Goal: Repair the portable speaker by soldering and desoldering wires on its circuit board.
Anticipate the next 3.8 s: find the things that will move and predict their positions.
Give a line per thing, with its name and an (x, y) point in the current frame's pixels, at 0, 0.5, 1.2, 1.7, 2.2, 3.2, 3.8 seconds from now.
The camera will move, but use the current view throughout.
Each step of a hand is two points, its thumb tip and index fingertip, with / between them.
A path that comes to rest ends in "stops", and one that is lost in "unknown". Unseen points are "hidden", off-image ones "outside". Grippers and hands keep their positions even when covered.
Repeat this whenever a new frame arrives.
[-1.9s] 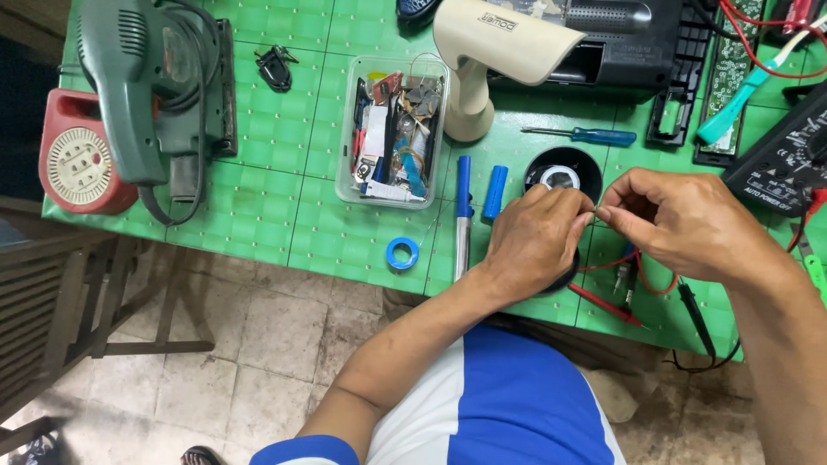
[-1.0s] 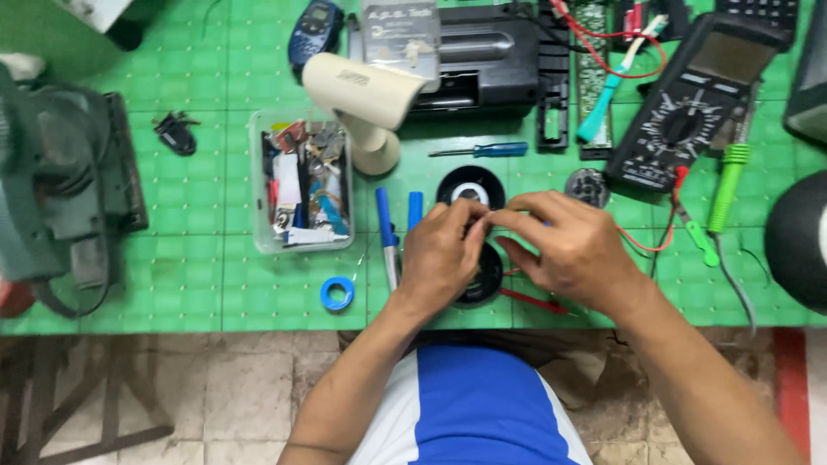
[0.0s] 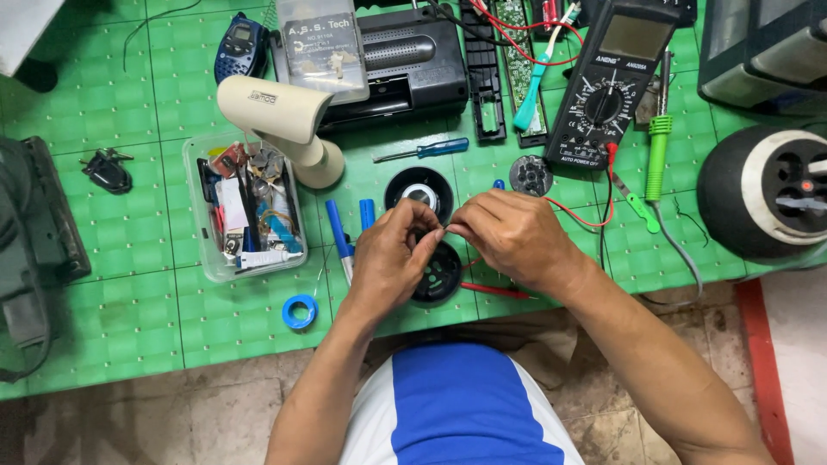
green utility knife: (638, 207) (637, 202) (622, 206) (624, 227) (577, 219) (441, 195) (471, 207)
left hand: (440, 234)/(432, 226) (442, 231)/(436, 222) (431, 242)/(421, 216) (414, 222)/(413, 222) (394, 208)/(393, 210) (405, 214)/(410, 209) (414, 213)/(422, 202)
right hand: (452, 222)/(462, 223) (654, 217)/(656, 202) (629, 219)/(639, 208) (629, 233)/(645, 234) unknown

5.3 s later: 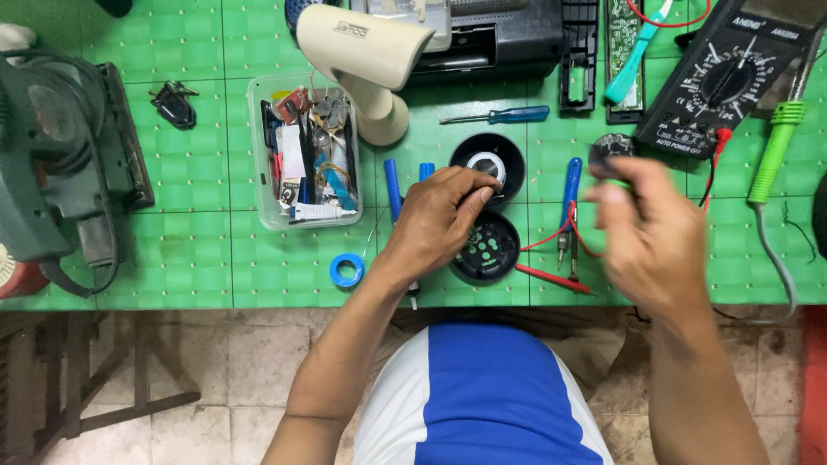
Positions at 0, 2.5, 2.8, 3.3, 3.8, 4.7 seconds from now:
green-handled soldering iron: (787, 116) hidden hidden (663, 229) (637, 204) (615, 185)
green utility knife: (612, 181) (683, 257) stops
blue spool of solder wire: (346, 270) (345, 266) (347, 267) (351, 269) (370, 244) (371, 260)
left hand: (488, 193)/(497, 185) (367, 251)/(360, 251) (358, 252)/(357, 251) (376, 240)/(376, 234) (395, 214)/(396, 222) (395, 232)/(397, 237)

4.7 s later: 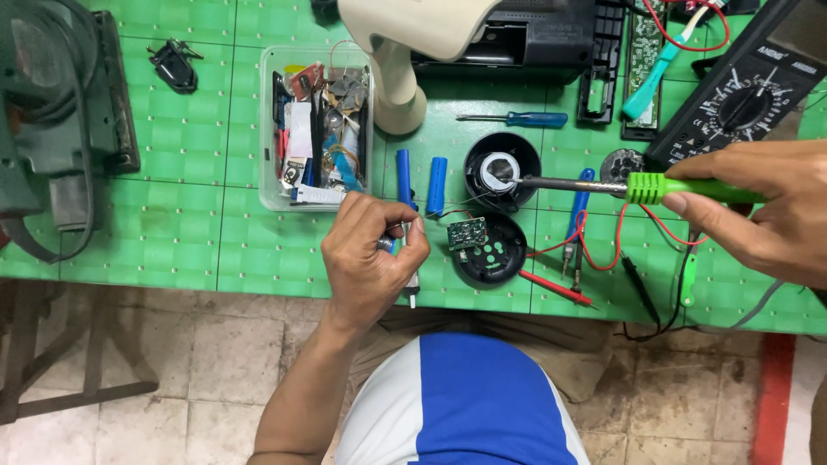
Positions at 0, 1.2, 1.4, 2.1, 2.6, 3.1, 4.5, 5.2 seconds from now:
green-handled soldering iron: (647, 189) (639, 187) (638, 188) (636, 188) (635, 189) (637, 189) (661, 223) (648, 225)
blue spool of solder wire: (386, 243) (397, 241) (397, 241) (395, 242) (396, 244) (398, 242) (417, 243) (422, 241)
left hand: (413, 217)/(416, 222) (418, 211)/(421, 222) (421, 211)/(423, 220) (420, 213)/(421, 223) (420, 215)/(421, 224) (423, 215)/(423, 224) (446, 215)/(446, 224) (451, 211)/(451, 223)
right hand: (672, 194)/(672, 174) (662, 186)/(656, 178) (660, 186)/(656, 179) (658, 187)/(654, 181) (658, 188)/(652, 176) (660, 190)/(654, 179) (684, 224)/(679, 218) (672, 225)/(668, 218)

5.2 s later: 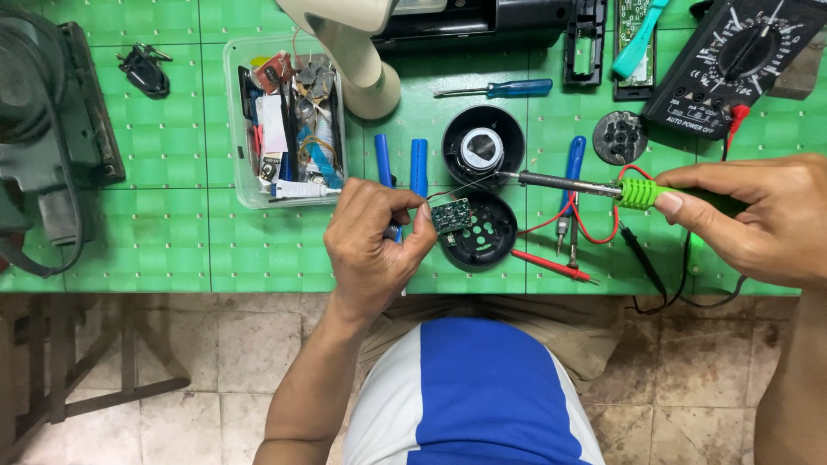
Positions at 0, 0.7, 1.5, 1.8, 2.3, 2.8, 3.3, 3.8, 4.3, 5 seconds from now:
green-handled soldering iron: (640, 194) (637, 193) (637, 191) (639, 191) (638, 191) (637, 192) (644, 185) (692, 199) (675, 245) (654, 255)
left hand: (420, 198)/(420, 210) (417, 196)/(418, 208) (416, 196)/(417, 208) (416, 196)/(417, 208) (416, 197)/(416, 209) (417, 198)/(418, 210) (410, 200)/(410, 211) (362, 237)/(383, 231) (436, 227)/(425, 216) (454, 241)/(435, 201)
right hand: (664, 192)/(661, 185) (660, 191)/(659, 181) (661, 188)/(661, 177) (662, 189)/(662, 177) (662, 190)/(661, 176) (661, 190)/(660, 178) (669, 183)/(666, 170) (708, 214)/(708, 193) (685, 262)/(687, 238) (665, 271)/(669, 246)

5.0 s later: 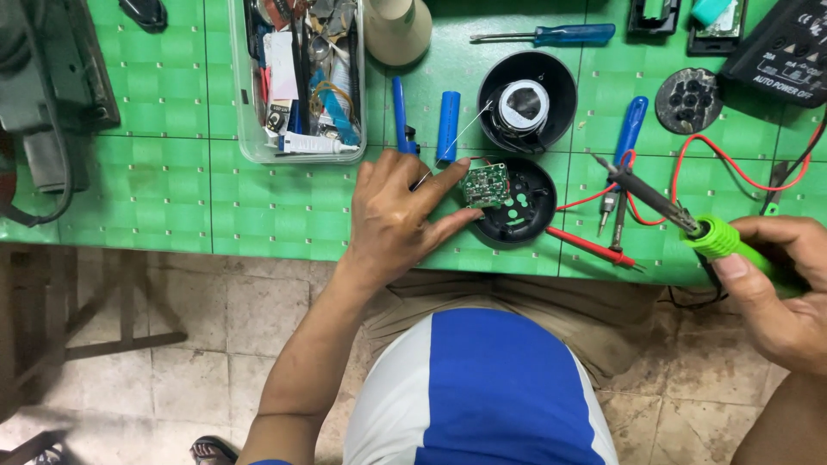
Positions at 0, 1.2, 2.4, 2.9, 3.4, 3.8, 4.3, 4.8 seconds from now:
green-handled soldering iron: (715, 240) (665, 240) (646, 232) stops
left hand: (484, 211)/(466, 163) (488, 215)/(456, 182) stops
right hand: (728, 259)/(734, 231) (683, 263)/(695, 235) (665, 247)/(674, 230) (664, 247)/(675, 229) (664, 246)/(673, 228) (668, 246)/(675, 231) (662, 246)/(673, 228) (666, 243)/(676, 224)

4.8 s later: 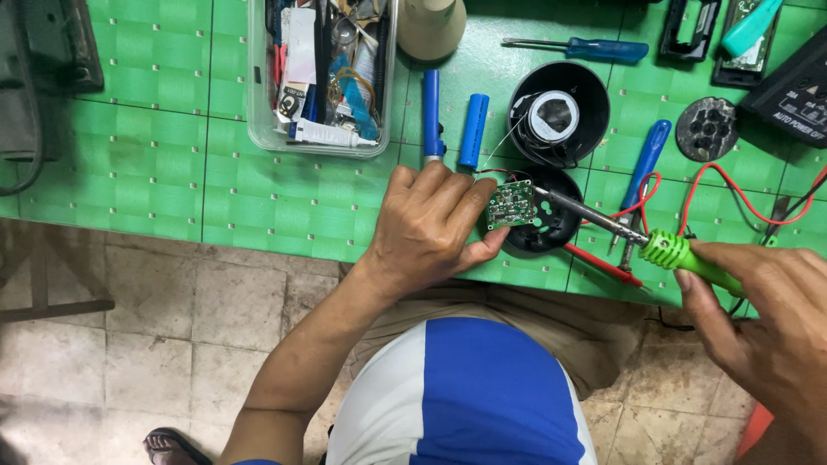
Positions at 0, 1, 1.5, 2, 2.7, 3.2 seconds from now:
green-handled soldering iron: (665, 249) (660, 250) (658, 249) (668, 251) (708, 270) (718, 278)
left hand: (509, 221)/(487, 185) (509, 221)/(486, 186) (510, 222)/(487, 184) (506, 221)/(484, 188) (511, 230)/(494, 175) (424, 206)/(415, 187)
right hand: (683, 268)/(695, 251) (675, 267)/(690, 251) (673, 268)/(688, 252) (685, 275)/(698, 251) (725, 301)/(747, 269) (728, 305)/(752, 276)

